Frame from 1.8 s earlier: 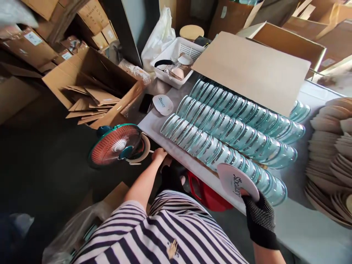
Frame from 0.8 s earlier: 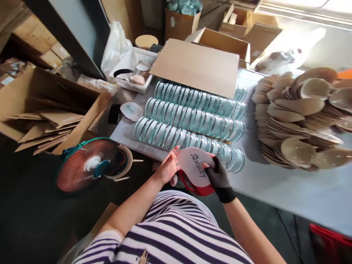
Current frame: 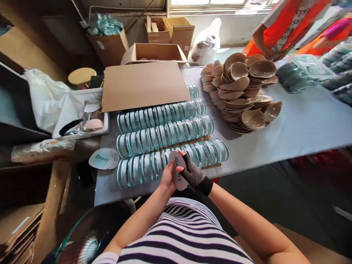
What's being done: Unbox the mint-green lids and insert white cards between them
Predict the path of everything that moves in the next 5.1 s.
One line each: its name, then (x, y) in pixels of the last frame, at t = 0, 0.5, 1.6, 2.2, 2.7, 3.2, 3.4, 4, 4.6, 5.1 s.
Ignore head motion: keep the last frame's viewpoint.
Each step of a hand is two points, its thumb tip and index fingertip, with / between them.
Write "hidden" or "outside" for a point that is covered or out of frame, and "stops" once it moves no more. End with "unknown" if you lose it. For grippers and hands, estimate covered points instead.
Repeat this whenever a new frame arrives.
stack of white printed cards: (178, 170) (193, 170) (203, 155) (199, 143) (218, 136) (217, 138) (218, 138) (211, 144) (202, 140) (203, 142)
white printed card: hidden hidden hidden (239, 160) (223, 157) hidden hidden hidden hidden hidden
white printed card: hidden hidden hidden hidden hidden hidden hidden (222, 141) (216, 158) hidden
left hand: (174, 160)/(176, 159) (185, 167)/(187, 169) (202, 156)/(201, 154) (198, 144)/(196, 141) (216, 138)/(214, 136) (214, 138)/(213, 136) (217, 139)/(215, 136) (215, 143)/(213, 143) (200, 141)/(197, 137) (201, 142)/(198, 138)
right hand: (180, 165)/(179, 152) (203, 164)/(199, 166) (218, 153)/(213, 149) (245, 167)/(240, 166) (230, 164)/(230, 164) (222, 163)/(218, 163) (219, 159)/(217, 162) (231, 148)/(225, 147) (217, 169)/(216, 164) (215, 161)/(212, 162)

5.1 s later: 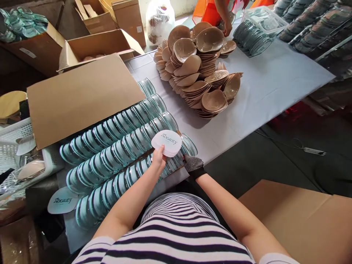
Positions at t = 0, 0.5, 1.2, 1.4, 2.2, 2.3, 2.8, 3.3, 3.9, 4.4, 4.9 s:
stack of white printed cards: (167, 143) (167, 143) (153, 148) (152, 149) (153, 149) (153, 150) (149, 155) (144, 153) (145, 153) (146, 154) (137, 164)
white printed card: hidden hidden (187, 158) (183, 176) hidden hidden hidden hidden hidden hidden hidden
white printed card: hidden hidden hidden hidden hidden hidden (153, 157) (173, 177) hidden hidden hidden
left hand: (164, 145)/(162, 141) (165, 145)/(164, 142) (151, 152)/(150, 148) (149, 152)/(148, 148) (150, 153)/(149, 149) (151, 153)/(149, 148) (151, 160)/(151, 157) (141, 156)/(140, 151) (143, 157)/(142, 152) (144, 157)/(143, 154) (141, 165)/(141, 160)
right hand: (185, 158)/(184, 158) (183, 156)/(184, 158) (192, 167)/(193, 162) (187, 185)/(185, 176) unknown

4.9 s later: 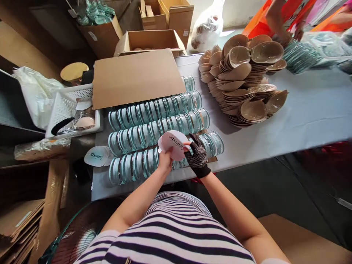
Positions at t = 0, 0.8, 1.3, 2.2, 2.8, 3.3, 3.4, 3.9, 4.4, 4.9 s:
stack of white printed cards: (169, 145) (166, 140) (167, 141) (159, 144) (156, 142) (156, 141) (157, 141) (153, 146) (144, 141) (144, 142)
white printed card: (176, 144) (179, 160) hidden hidden hidden hidden hidden hidden hidden hidden
white printed card: hidden hidden hidden (176, 144) (169, 163) hidden hidden hidden hidden hidden
white printed card: hidden hidden hidden hidden hidden hidden hidden (162, 145) (157, 166) hidden
left hand: (174, 146)/(172, 143) (165, 142)/(163, 139) (165, 143)/(164, 140) (160, 145)/(159, 142) (155, 143)/(154, 140) (155, 143)/(154, 141) (155, 143)/(154, 140) (155, 148)/(155, 145) (143, 143)/(142, 140) (143, 143)/(142, 141)
right hand: (183, 146)/(183, 140) (180, 163)/(183, 164) (178, 164)/(180, 164) (180, 151)/(182, 150) (169, 168)/(173, 167) unknown

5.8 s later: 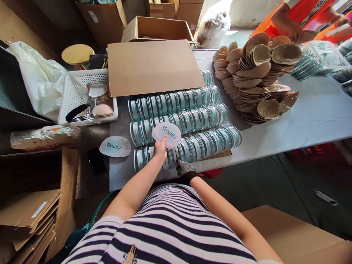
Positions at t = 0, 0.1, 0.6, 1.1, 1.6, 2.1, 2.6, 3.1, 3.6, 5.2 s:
stack of white printed cards: (167, 135) (166, 134) (164, 140) (154, 137) (150, 135) (153, 136) (157, 138) (149, 140) (132, 142) (137, 143)
white printed card: hidden hidden (171, 139) (171, 167) hidden hidden hidden hidden hidden hidden
left hand: (165, 136)/(164, 133) (165, 136)/(164, 133) (169, 141)/(166, 138) (153, 137)/(150, 134) (149, 136)/(147, 134) (151, 138)/(149, 135) (156, 140)/(154, 137) (149, 142)/(147, 140) (130, 144)/(126, 142) (136, 145)/(132, 143)
right hand: (178, 166)/(176, 163) (176, 164)/(174, 162) (177, 146)/(177, 135) (174, 176)/(173, 165) (169, 165)/(169, 164) (162, 163)/(162, 162) (172, 145)/(174, 140) (174, 156)/(174, 151) unknown

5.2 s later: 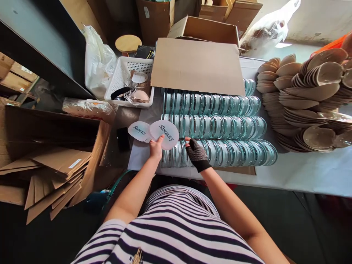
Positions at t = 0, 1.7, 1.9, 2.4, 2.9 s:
stack of white printed cards: (164, 134) (143, 133) stops
white printed card: hidden (169, 162) (167, 155) hidden hidden
row of mint-green lids: (217, 153) (217, 153) (217, 153) (221, 154) (226, 155)
left hand: (164, 135)/(160, 133) (163, 150)/(162, 149) (163, 149)/(163, 148) (163, 150)/(163, 149) (167, 152)/(167, 150)
right hand: (184, 145)/(185, 141) (171, 163)/(172, 161) (169, 160)/(168, 161) (168, 162)/(168, 163) (164, 166)/(165, 167)

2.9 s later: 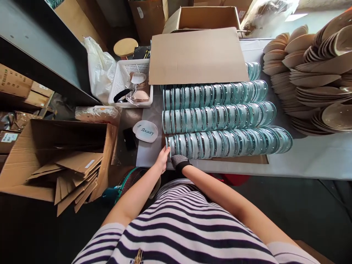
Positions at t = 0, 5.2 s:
row of mint-green lids: (227, 144) (273, 139)
left hand: (171, 147)/(171, 146) (306, 238)/(295, 229)
right hand: (170, 162)/(171, 162) (321, 203)/(292, 190)

